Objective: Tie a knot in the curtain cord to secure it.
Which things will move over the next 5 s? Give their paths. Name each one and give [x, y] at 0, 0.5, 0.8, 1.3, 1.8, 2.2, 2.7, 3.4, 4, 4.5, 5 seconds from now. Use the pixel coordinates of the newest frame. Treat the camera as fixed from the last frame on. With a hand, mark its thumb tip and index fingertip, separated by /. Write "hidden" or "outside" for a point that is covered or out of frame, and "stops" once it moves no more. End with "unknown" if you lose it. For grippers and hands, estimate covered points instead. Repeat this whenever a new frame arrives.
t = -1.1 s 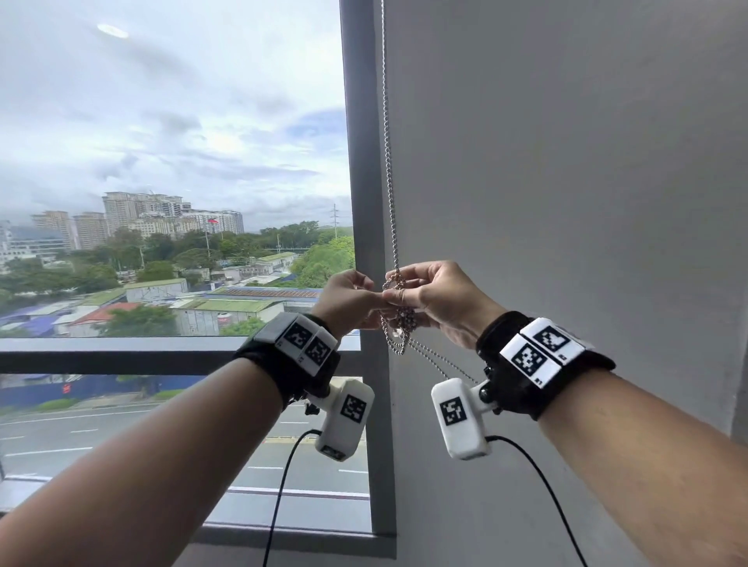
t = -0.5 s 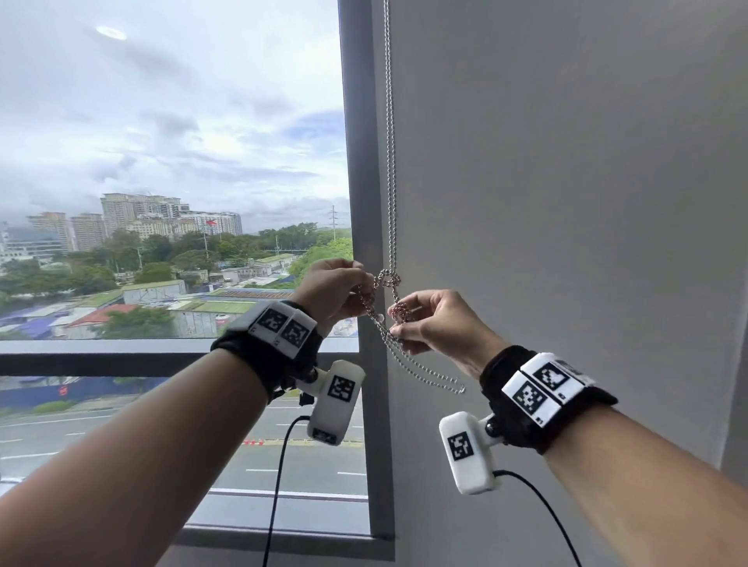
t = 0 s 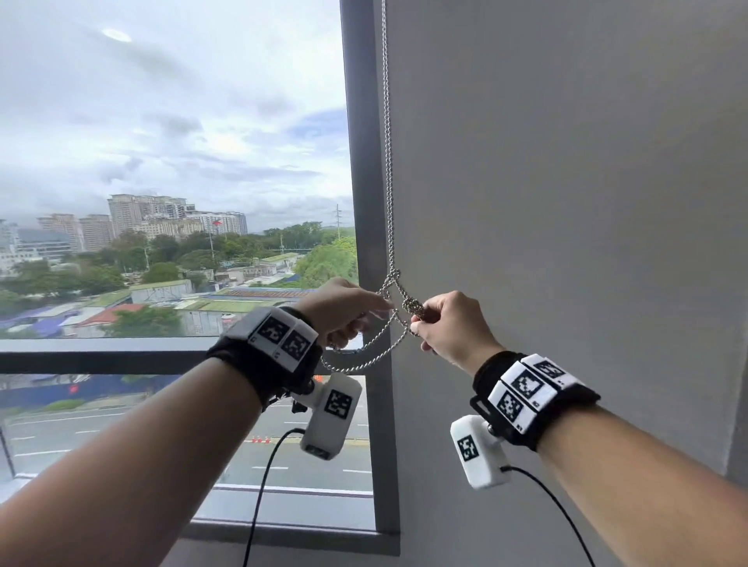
metal bead curtain cord: [393, 281] [409, 292] [399, 304] [388, 312] [391, 301] [395, 303] [400, 306] [406, 311] [409, 312] [408, 294] [397, 293]
left hand: [392, 305]/[385, 316] [399, 326]/[403, 334] [396, 301]/[398, 318] [382, 328]/[390, 331] [389, 332]/[395, 344] [393, 346]/[398, 354] [405, 362]/[406, 371] [409, 372]/[408, 378] [414, 378]/[415, 383] [418, 367]/[423, 368] [405, 366]/[409, 360]
right hand: [417, 322]/[420, 332] [412, 325]/[414, 330] [399, 345]/[401, 347] [404, 322]/[402, 327] [396, 279]/[392, 274] [394, 277]/[390, 275] [387, 282]/[388, 277] [404, 283]/[394, 303] [393, 293]/[396, 312] [400, 299]/[401, 306] [423, 328]/[421, 319]

